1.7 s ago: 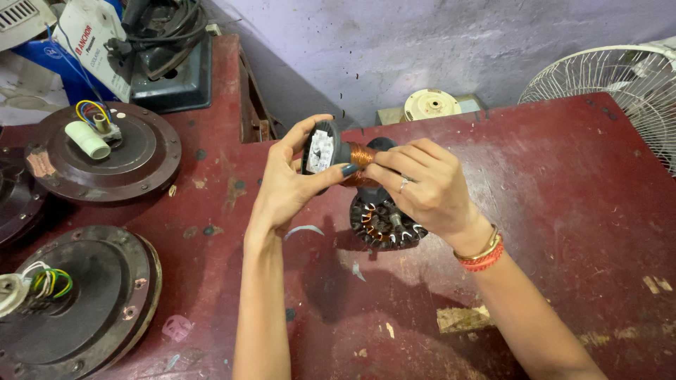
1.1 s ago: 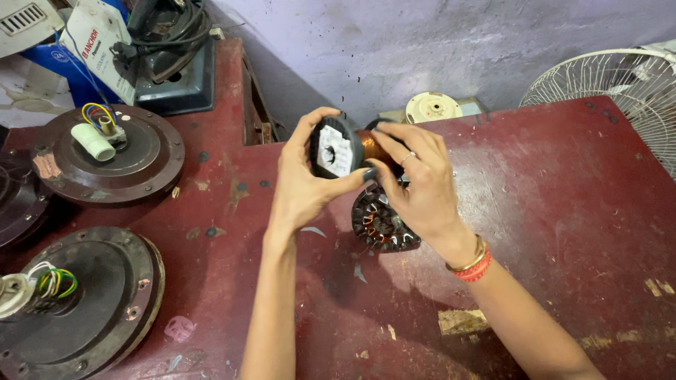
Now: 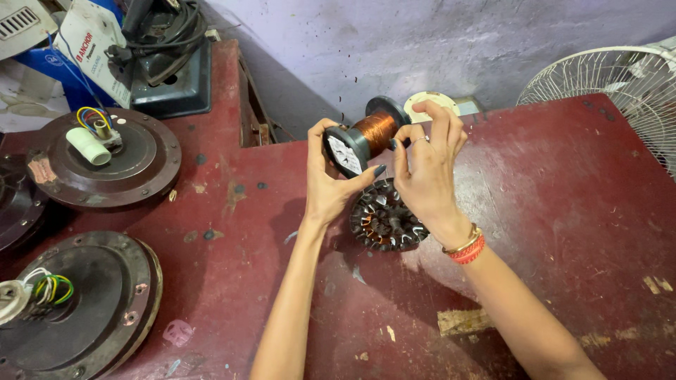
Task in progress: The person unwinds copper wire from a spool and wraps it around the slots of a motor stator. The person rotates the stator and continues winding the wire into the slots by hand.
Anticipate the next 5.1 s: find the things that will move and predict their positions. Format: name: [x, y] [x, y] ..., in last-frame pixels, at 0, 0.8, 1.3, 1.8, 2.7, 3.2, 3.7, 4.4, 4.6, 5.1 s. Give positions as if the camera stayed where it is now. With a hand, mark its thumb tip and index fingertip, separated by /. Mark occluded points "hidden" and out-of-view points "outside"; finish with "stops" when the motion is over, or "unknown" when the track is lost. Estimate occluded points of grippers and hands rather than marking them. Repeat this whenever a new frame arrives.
black spool of copper wire: [368, 135] [376, 134] [380, 133] [372, 132] [385, 137] [375, 132] [381, 134] stops
left hand: [380, 173]/[341, 124] [383, 181]/[360, 132] [380, 188]/[373, 144] [384, 171]/[348, 127] [380, 189]/[360, 132] [360, 174]/[375, 148] [359, 176]/[381, 159] [372, 177]/[393, 165] [371, 177]/[391, 164] [368, 174]/[388, 159]
right hand: [396, 145]/[397, 140] [398, 147]/[395, 139] [407, 145]/[412, 146] [404, 151]/[405, 149] [389, 157]/[425, 167] [399, 143]/[388, 144] [404, 154]/[394, 147] [398, 139]/[399, 128] [408, 136]/[408, 126] [412, 149]/[409, 151]

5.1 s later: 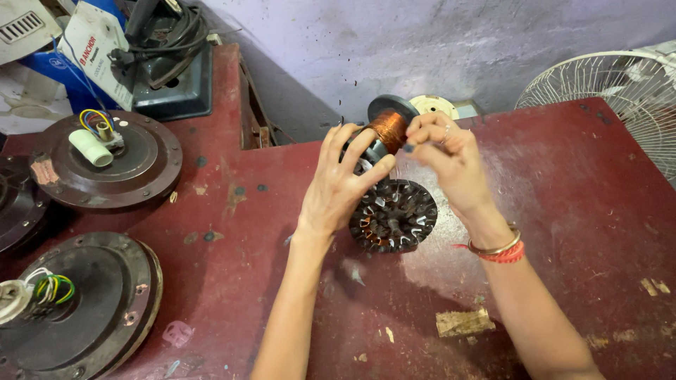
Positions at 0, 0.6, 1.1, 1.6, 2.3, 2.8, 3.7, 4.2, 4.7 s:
black spool of copper wire: [383, 134] [387, 136] [380, 133] [388, 137] [334, 111] [307, 160] [193, 151] [178, 175] [193, 180]
left hand: [369, 174]/[390, 159] [359, 172]/[389, 156] [361, 173]/[387, 160] [381, 180]/[399, 167] [346, 155]/[304, 127] [297, 170]/[280, 124] [152, 157]/[166, 146] [145, 172]/[138, 156] [143, 163]/[180, 140]
right hand: [414, 149]/[410, 152] [454, 134]/[418, 125] [427, 138]/[417, 143] [414, 149]/[405, 143] [415, 154]/[410, 154] [498, 113]/[477, 94] [650, 109]/[638, 82] [671, 149]/[649, 150] [651, 88]/[658, 59]

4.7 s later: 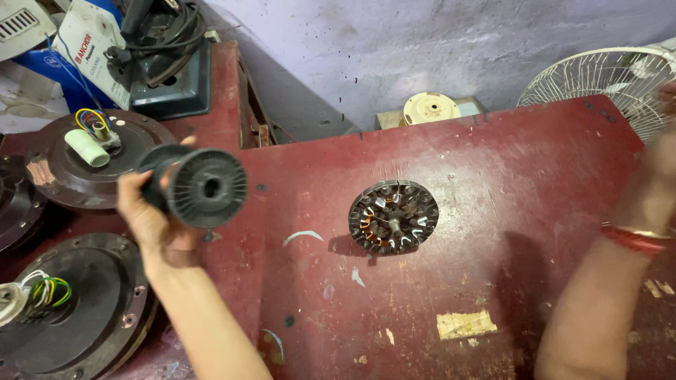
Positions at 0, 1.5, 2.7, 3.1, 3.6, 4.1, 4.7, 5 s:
black spool of copper wire: [190, 185] [248, 146] [261, 154] [345, 183] [337, 157] [305, 185] [229, 185] [230, 195]
left hand: [140, 169]/[177, 144] [203, 142]/[230, 125] [241, 157]/[218, 104] [328, 194]/[328, 126] [336, 170]/[311, 113] [279, 174]/[288, 124] [255, 178]/[209, 152] [254, 193]/[210, 161]
right hand: [653, 86]/[660, 56] [456, 131]/[447, 134] [566, 84]/[580, 60] [389, 186]/[376, 155] [395, 195]/[387, 187] [490, 106]/[480, 117] [481, 157]/[476, 155] [458, 165]/[455, 165]

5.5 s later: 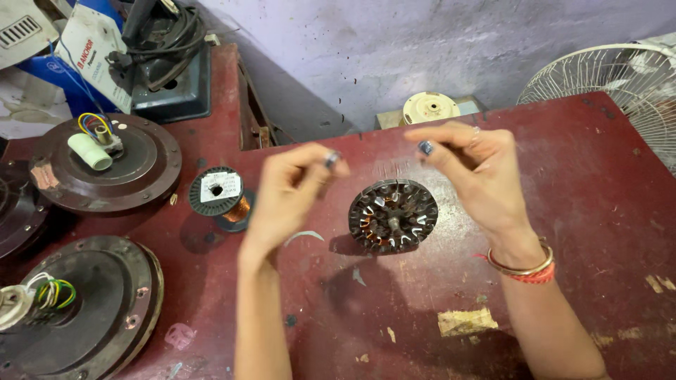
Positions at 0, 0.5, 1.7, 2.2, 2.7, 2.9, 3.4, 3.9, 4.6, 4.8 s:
left hand: [327, 161]/[338, 166] [86, 198]/[83, 202] [225, 179]/[228, 155] [206, 192]/[192, 156] [364, 184]/[369, 169] [356, 190]/[359, 183] [365, 204]/[365, 205] [368, 205]/[370, 205] [376, 208]/[375, 203] [376, 209]/[375, 204]
right hand: [430, 149]/[421, 135] [556, 96]/[557, 71] [564, 94]/[570, 72] [423, 147]/[407, 136] [402, 159]/[391, 149] [399, 160]/[392, 148] [383, 164]/[377, 157] [386, 169]/[380, 161] [406, 172]/[398, 160] [405, 178]/[396, 166]

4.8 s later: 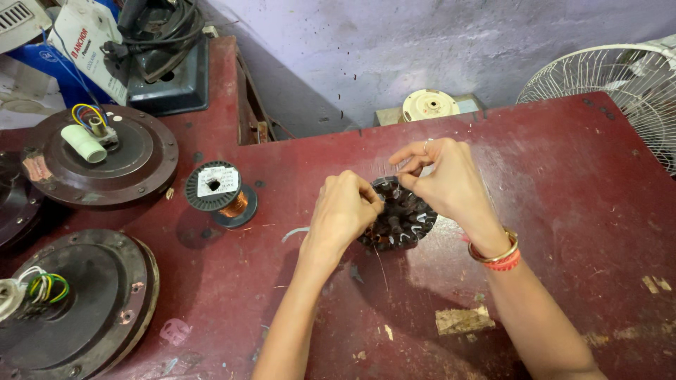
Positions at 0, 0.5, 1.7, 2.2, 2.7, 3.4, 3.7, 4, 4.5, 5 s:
left hand: [376, 205]/[375, 199] [370, 206]/[377, 197] [374, 199]/[371, 198] [370, 203]/[372, 204] [376, 209]/[380, 199] [380, 211]/[390, 208] [384, 202]/[388, 209] [381, 206]/[388, 203] [375, 210]/[383, 202] [364, 209]/[365, 203]
right hand: [406, 174]/[397, 161] [410, 181]/[396, 172] [407, 188]/[406, 182] [403, 207]/[402, 201] [401, 216]/[400, 210] [393, 220]/[392, 215] [388, 223]/[386, 215] [395, 228]/[395, 213] [407, 208]/[399, 196] [381, 174]/[378, 166]

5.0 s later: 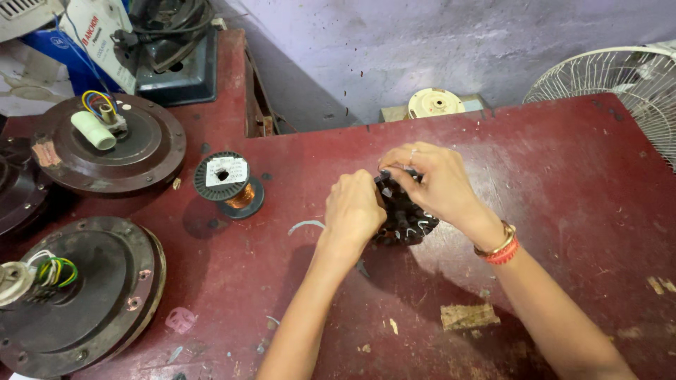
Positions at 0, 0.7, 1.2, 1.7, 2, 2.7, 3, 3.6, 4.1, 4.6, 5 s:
left hand: [372, 205]/[373, 199] [388, 211]/[373, 206] [390, 202]/[360, 200] [391, 194]/[393, 171] [390, 195]/[395, 174] [392, 196]/[400, 172] [393, 200]/[405, 176] [392, 206]/[410, 171] [391, 205]/[408, 178] [394, 208]/[407, 176] [401, 205]/[400, 173]
right hand: [391, 170]/[388, 163] [393, 170]/[392, 175] [416, 166]/[410, 164] [416, 175]/[414, 165] [413, 184]/[412, 177] [418, 192]/[418, 192] [422, 193]/[422, 190] [422, 191]/[421, 186] [421, 193]/[420, 189] [424, 206]/[415, 201] [412, 201]/[405, 207]

